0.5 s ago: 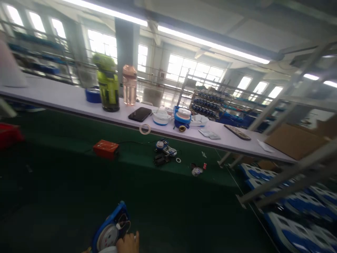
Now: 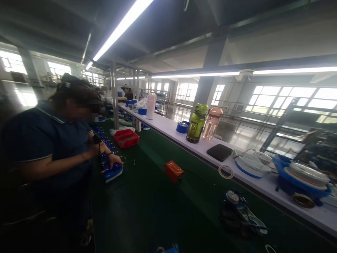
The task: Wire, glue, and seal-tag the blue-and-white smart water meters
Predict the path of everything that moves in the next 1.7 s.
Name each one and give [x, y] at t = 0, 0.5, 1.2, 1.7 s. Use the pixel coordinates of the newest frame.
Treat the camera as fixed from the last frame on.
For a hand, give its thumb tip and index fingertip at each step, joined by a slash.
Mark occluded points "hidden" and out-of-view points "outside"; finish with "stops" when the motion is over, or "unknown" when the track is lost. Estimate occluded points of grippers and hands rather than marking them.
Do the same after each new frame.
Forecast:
blue-and-white smart water meter: [171, 250] outside outside outside
left hand: [134, 220]/[136, 223] outside outside outside

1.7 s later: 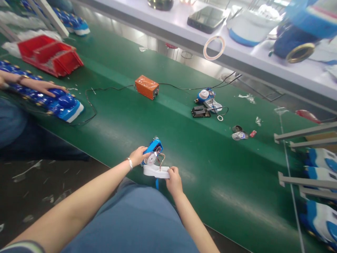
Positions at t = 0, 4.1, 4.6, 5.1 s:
blue-and-white smart water meter: [153, 155] outside outside outside
right hand: [168, 177]/[166, 173] outside outside outside

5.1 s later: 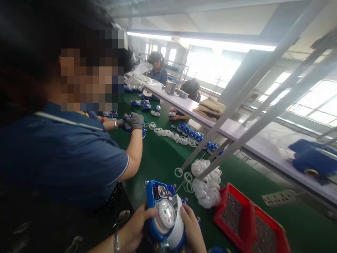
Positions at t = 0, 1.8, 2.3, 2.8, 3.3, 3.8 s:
blue-and-white smart water meter: [164, 212] hidden hidden [153, 156] [145, 183] outside
blue-handled cutting pliers: hidden hidden hidden [182, 129] [178, 189] hidden

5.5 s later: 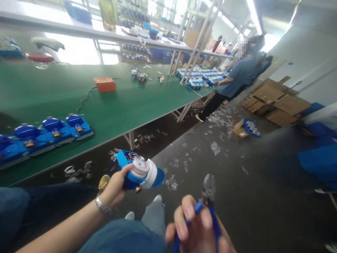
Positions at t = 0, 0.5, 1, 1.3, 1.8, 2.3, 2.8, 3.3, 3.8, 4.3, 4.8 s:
blue-and-white smart water meter: [136, 171] [156, 113] [154, 102] [154, 97] [152, 97] [152, 98] stops
blue-handled cutting pliers: [205, 204] [175, 120] [169, 103] [167, 98] [160, 99] [161, 108] stops
left hand: [135, 165]/[136, 166] [153, 113]/[151, 114] unknown

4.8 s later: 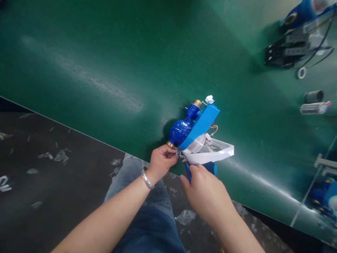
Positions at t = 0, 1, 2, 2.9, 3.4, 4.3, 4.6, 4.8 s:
blue-and-white smart water meter: [195, 131] [194, 131] [194, 132] [194, 132] [194, 132] [194, 135] [205, 130] [206, 132]
blue-handled cutting pliers: [186, 164] [186, 165] [187, 168] [185, 167] [184, 166] [240, 153] [243, 160] [237, 166]
left hand: [180, 156]/[178, 154] [180, 156]/[178, 154] [180, 155]/[178, 153] [180, 157]/[176, 155] [179, 158]/[177, 156] [136, 170]/[132, 155] [202, 153]/[197, 124] [195, 148]/[200, 122]
right hand: [184, 175]/[188, 178] [187, 174]/[188, 176] [184, 176]/[187, 180] [184, 176]/[187, 180] [184, 178]/[188, 181] [219, 154]/[227, 159] [223, 166]/[230, 164] [218, 168]/[224, 169]

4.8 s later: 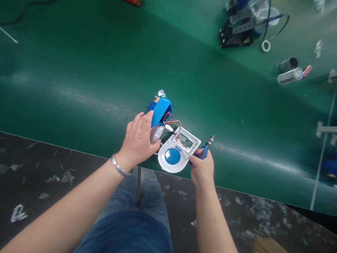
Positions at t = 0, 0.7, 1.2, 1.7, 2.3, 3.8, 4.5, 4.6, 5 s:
blue-and-white smart water meter: [161, 119] [153, 122] [153, 122] [153, 121] [152, 122] [152, 121] [154, 122] [157, 123] [154, 122]
blue-handled cutting pliers: [206, 148] [186, 159] [178, 151] [184, 157] [185, 161] [187, 158] [200, 157] [196, 150] [191, 144]
left hand: [158, 138]/[152, 111] [171, 167]/[159, 147] [169, 163]/[156, 141] [169, 161]/[158, 140] [169, 161]/[157, 140] [169, 162]/[158, 140] [180, 166]/[181, 156] [185, 157]/[186, 151] [182, 145]/[178, 146]
right hand: [188, 154]/[197, 154] [193, 165]/[189, 160] [184, 155]/[184, 154] [193, 161]/[182, 156] [192, 166]/[183, 159] [192, 166]/[183, 158] [192, 163]/[202, 154] [191, 158]/[199, 149] [190, 153]/[193, 142]

